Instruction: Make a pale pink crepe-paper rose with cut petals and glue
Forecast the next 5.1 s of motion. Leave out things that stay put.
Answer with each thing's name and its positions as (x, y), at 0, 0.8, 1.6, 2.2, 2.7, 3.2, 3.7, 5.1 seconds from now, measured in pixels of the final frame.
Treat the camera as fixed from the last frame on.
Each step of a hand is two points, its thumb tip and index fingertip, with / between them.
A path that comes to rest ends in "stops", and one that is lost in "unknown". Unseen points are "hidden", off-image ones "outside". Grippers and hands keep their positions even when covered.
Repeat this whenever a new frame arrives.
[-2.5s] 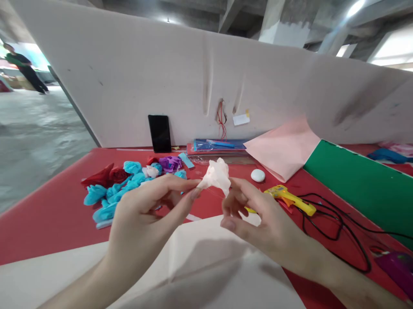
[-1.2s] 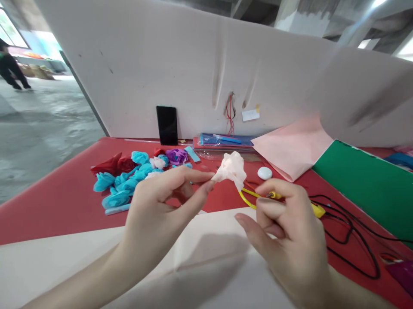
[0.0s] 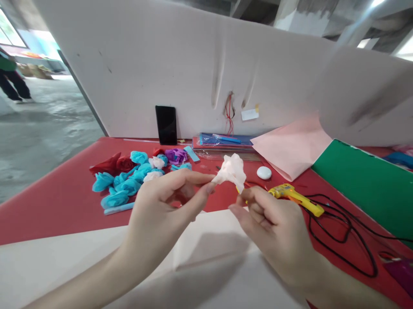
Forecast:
pale pink crepe-paper rose: (231, 172) (239, 178) (247, 188) (236, 174) (226, 164) stops
left hand: (209, 189)/(214, 191) (221, 189)/(223, 196) (220, 205)/(227, 205) (216, 190)/(221, 197) (210, 177)/(209, 184) (211, 180)/(208, 186) (212, 184)/(209, 185) (211, 181)/(207, 183)
right hand: (228, 207)/(241, 217) (230, 207)/(235, 216) (246, 203)/(260, 232) (222, 205)/(225, 213) (255, 165)/(257, 171) (263, 168)/(268, 169) (302, 191)/(293, 191) (289, 184)/(275, 179)

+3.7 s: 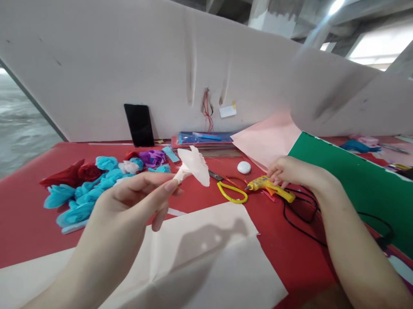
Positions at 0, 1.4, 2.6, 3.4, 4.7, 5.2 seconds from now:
right hand: (275, 181)/(267, 182) (251, 177)/(237, 174) (251, 174)/(268, 188) (241, 179)/(234, 162) (238, 191)/(224, 157) (248, 198)/(246, 168)

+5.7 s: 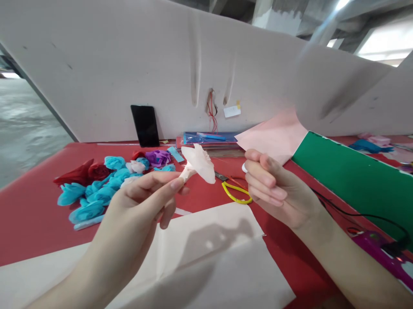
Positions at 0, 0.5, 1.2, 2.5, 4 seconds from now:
pale pink crepe-paper rose: (198, 163) (198, 163) (198, 163) (190, 162) (205, 184)
left hand: (183, 179)/(182, 192) (181, 182)/(178, 190) (184, 180)/(181, 190) (181, 176)/(181, 181) (191, 194)/(189, 204)
right hand: (261, 153)/(263, 164) (265, 155)/(258, 155) (239, 157)/(237, 158) (245, 152)/(242, 152) (243, 182)/(243, 177)

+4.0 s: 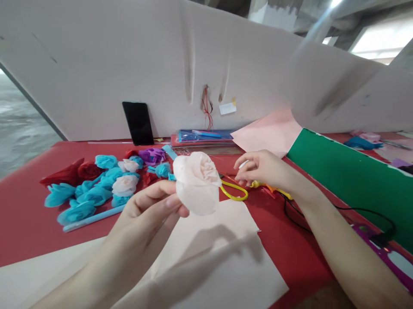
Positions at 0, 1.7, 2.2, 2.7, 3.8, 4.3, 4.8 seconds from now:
pale pink crepe-paper rose: (197, 181) hidden (220, 208) (212, 199) (190, 182) (187, 177) (185, 173)
right hand: (238, 179)/(238, 174) (242, 164)/(244, 170) (240, 170)/(239, 178) (243, 168)/(244, 175) (260, 147)/(228, 147) (276, 146)/(284, 184) (374, 211)/(306, 258)

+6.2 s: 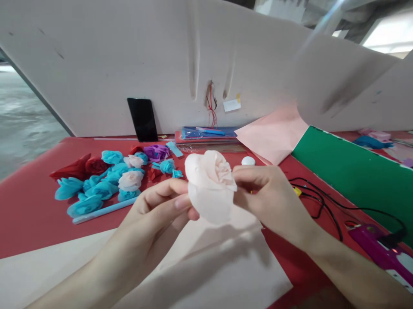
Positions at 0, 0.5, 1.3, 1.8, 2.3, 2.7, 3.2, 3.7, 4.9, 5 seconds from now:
pale pink crepe-paper rose: (210, 184) (196, 162) (183, 158) stops
left hand: (192, 192)/(189, 202) (185, 177)/(182, 184) (180, 197)/(167, 189) (179, 197)/(162, 191) (184, 197)/(161, 193) (184, 199)/(160, 191) (180, 198)/(158, 186) (181, 196)/(158, 185) (180, 184)/(161, 181) (179, 183)/(161, 181)
right hand: (218, 193)/(215, 200) (234, 160)/(237, 163) (244, 149)/(253, 151) (243, 158)/(245, 151) (238, 152)/(233, 169) (234, 157)/(236, 163) (242, 151)/(232, 151) (236, 157)/(229, 152) (235, 159)/(233, 146) (237, 159)/(234, 145)

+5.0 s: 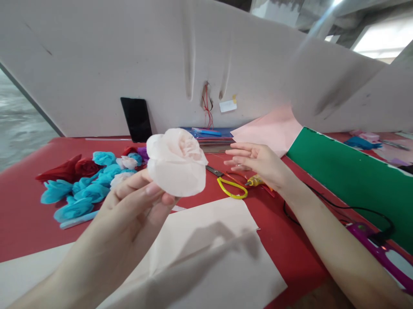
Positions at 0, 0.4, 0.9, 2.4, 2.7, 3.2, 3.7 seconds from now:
left hand: (170, 185)/(152, 184) (169, 188)/(148, 184) (171, 186)/(150, 194) (171, 188)/(149, 191) (174, 185)/(151, 191) (173, 187)/(150, 195) (176, 193)/(150, 198)
right hand: (232, 160)/(229, 146) (242, 160)/(237, 152) (244, 146)/(234, 150) (242, 152)/(243, 153) (248, 160)/(252, 157) (244, 147)/(234, 152) (238, 156)/(240, 157)

